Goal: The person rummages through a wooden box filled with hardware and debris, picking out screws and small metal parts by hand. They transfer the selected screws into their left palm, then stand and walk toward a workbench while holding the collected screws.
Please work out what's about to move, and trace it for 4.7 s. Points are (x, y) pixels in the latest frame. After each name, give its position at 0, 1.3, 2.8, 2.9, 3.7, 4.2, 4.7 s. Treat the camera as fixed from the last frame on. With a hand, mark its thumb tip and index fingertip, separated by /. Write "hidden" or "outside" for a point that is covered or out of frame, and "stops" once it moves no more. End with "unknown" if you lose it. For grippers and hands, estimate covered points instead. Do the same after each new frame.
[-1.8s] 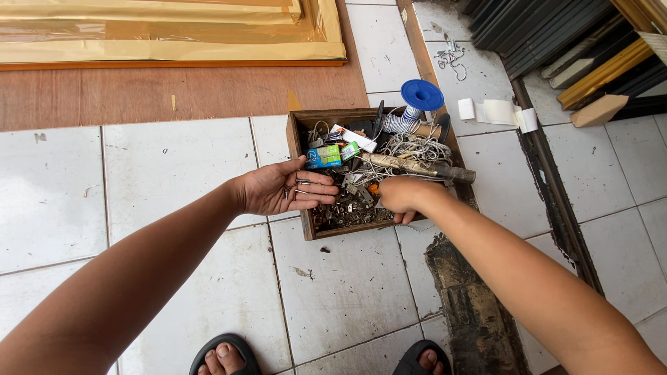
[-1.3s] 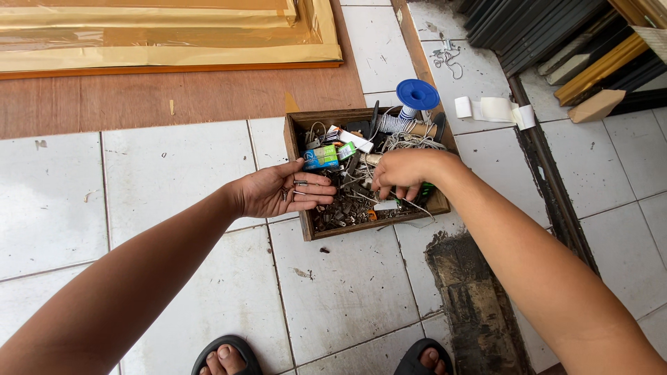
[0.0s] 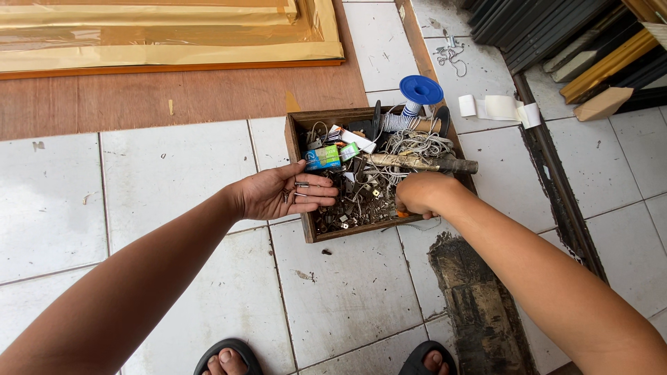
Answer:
right hand: (412, 204)/(407, 212) (389, 205)/(391, 207) (399, 190)/(385, 187) (399, 190)/(389, 177) (364, 215)/(353, 195) (385, 194)/(372, 186) (380, 192)/(373, 176)

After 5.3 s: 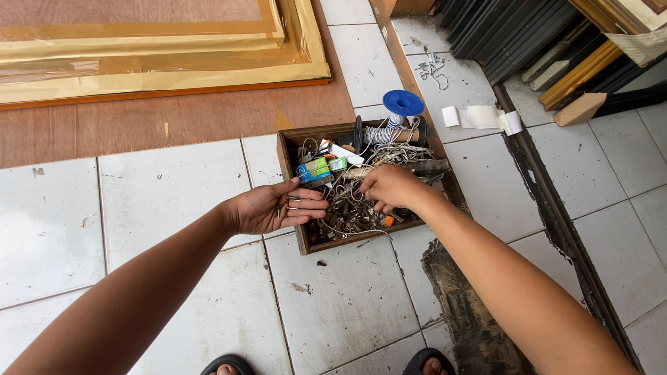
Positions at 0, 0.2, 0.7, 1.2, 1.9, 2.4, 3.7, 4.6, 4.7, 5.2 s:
right hand: (369, 195)/(363, 193) (363, 214)/(359, 211) (363, 212)/(359, 211) (362, 212)/(355, 215) (363, 214)/(362, 212) (376, 206)/(371, 202) (360, 222)/(360, 191) (378, 228)/(375, 235) (380, 217)/(376, 227) (383, 213)/(369, 197)

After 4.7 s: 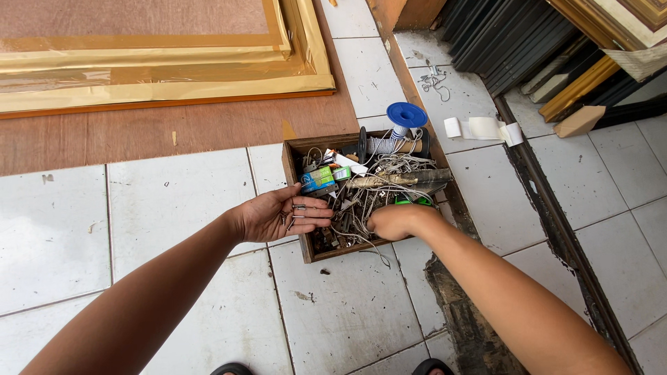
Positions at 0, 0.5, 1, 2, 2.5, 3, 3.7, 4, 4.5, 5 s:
right hand: (383, 228)/(379, 237) (386, 224)/(372, 207) (386, 212)/(380, 195) (404, 213)/(395, 219) (403, 227)/(396, 231) (406, 218)/(389, 207) (374, 215)/(376, 198) (380, 228)/(372, 217) (393, 222)/(380, 211) (388, 215)/(384, 215)

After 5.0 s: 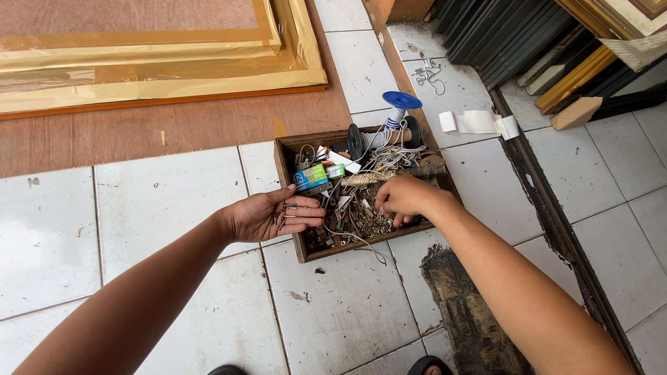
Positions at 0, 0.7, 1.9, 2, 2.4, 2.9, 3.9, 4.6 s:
handful of small screws: (287, 213) (287, 213) (285, 214) (288, 211) (276, 200) hidden hidden hidden
left hand: (296, 184)/(320, 204) (296, 185)/(320, 204) (293, 184)/(317, 205) (293, 181)/(318, 201) (259, 181)/(270, 183) (324, 200)/(309, 212) (310, 194)/(305, 206) (347, 223)/(329, 232)
right hand: (384, 211)/(379, 211) (369, 208)/(373, 200) (353, 172)/(354, 170) (364, 176)/(367, 176) (397, 165)/(399, 171) (379, 217)/(382, 193) (417, 209)/(399, 222) (393, 218)/(376, 214)

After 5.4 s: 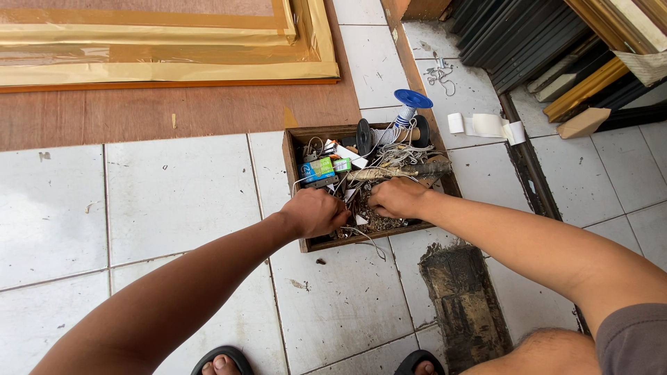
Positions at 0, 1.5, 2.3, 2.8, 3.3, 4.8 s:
left hand: (349, 210)/(329, 224) (346, 199)/(327, 212) (347, 196)/(330, 210) (348, 198)/(329, 211) (348, 197)/(330, 212) (301, 188)/(320, 189)
right hand: (378, 212)/(372, 210) (379, 204)/(374, 184) (382, 209)/(366, 184) (397, 200)/(382, 200) (367, 202)/(363, 196) (361, 127)/(350, 139)

